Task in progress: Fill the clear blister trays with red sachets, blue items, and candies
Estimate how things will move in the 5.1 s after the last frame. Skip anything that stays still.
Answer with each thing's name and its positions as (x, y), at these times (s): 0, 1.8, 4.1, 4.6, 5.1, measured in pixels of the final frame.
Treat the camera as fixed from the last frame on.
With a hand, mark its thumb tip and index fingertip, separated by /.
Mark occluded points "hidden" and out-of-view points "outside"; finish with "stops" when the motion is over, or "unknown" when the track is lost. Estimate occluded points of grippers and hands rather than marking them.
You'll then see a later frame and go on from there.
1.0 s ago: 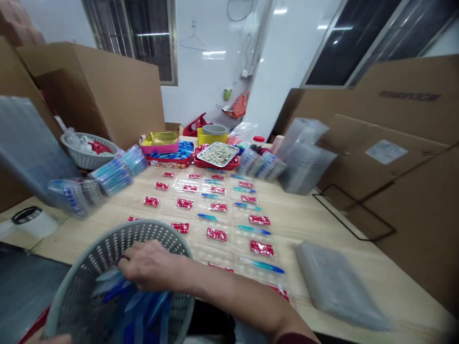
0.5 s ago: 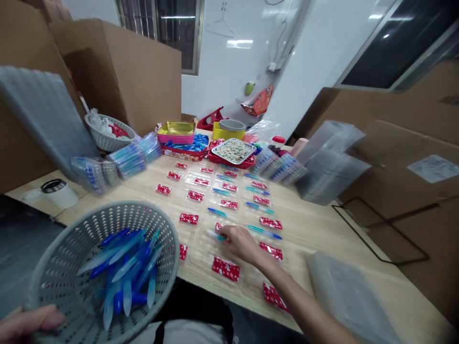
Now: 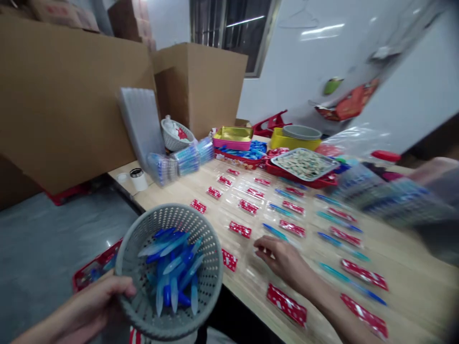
grey perforated basket: (171, 270) (164, 278) (202, 205) hidden hidden
blue pen-shaped item: hidden hidden hidden (206, 173) (247, 191)
left hand: (138, 295)/(131, 283) (120, 307)/(119, 294) (176, 213)/(176, 206) unknown
right hand: (257, 249)/(252, 253) (216, 225)/(213, 224) (196, 197)/(196, 200) (211, 175)/(205, 173) (250, 192)/(245, 192)

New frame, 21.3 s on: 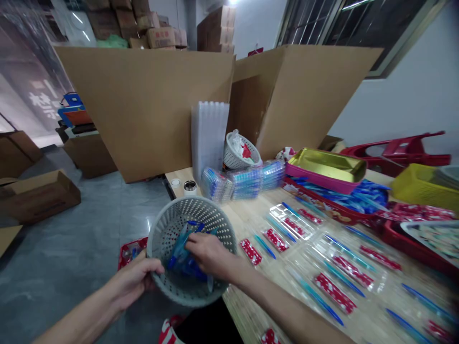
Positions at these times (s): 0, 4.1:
left hand: (164, 271)/(164, 257) (364, 288)/(353, 282)
right hand: (193, 252)/(190, 253) outside

